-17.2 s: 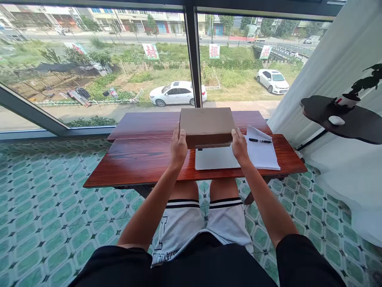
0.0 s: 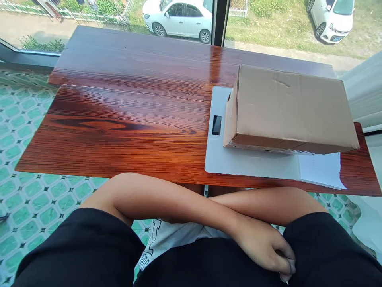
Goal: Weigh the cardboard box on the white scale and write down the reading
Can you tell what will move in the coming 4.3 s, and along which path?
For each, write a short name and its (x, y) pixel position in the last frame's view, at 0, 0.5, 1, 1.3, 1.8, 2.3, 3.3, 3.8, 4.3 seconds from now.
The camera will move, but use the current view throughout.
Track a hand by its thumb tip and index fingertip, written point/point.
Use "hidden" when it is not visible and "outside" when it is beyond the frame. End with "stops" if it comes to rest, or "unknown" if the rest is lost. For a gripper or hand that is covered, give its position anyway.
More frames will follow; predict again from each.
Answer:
brown cardboard box: (289, 110) (289, 110) (289, 110) (289, 110) (289, 110) (289, 110) (282, 121) stops
left hand: (292, 279)/(283, 286) outside outside outside/(278, 282) (178, 140)/(182, 155) (188, 134)/(188, 148) (239, 115)/(229, 92) (243, 118)/(240, 96) (244, 119)/(241, 96)

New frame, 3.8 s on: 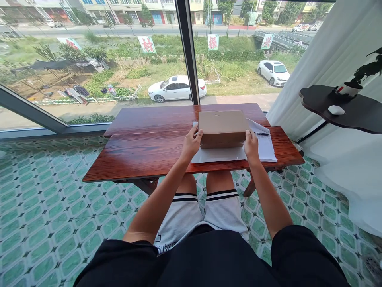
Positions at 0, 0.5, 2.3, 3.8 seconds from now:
brown cardboard box: (223, 128) (222, 129) (180, 124) (161, 133)
left hand: (202, 130)/(201, 123) (202, 130)/(201, 122) (156, 128)/(155, 120) (138, 140)/(138, 131)
right hand: (248, 130)/(242, 128) (248, 130)/(241, 127) (205, 124)/(204, 123) (181, 134)/(185, 129)

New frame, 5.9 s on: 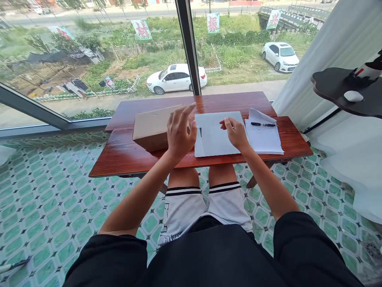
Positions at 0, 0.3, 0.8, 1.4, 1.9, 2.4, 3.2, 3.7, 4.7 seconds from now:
black pen: (263, 124) (263, 124) (263, 124) (263, 124) (263, 124) (267, 121) (286, 126) (285, 126) (283, 125)
left hand: (193, 122)/(195, 105) (227, 133)/(238, 120) (262, 158)/(272, 154) (265, 165)/(275, 159) (261, 165)/(275, 160) (262, 162)/(279, 158) (264, 160)/(276, 155) (264, 162)/(278, 156) (263, 160)/(278, 157)
right hand: (226, 118)/(220, 125) (246, 121)/(239, 129) (268, 124)/(261, 131) (270, 125)/(269, 123) (267, 124)/(267, 125) (270, 123)/(271, 122) (275, 120)/(273, 128) stops

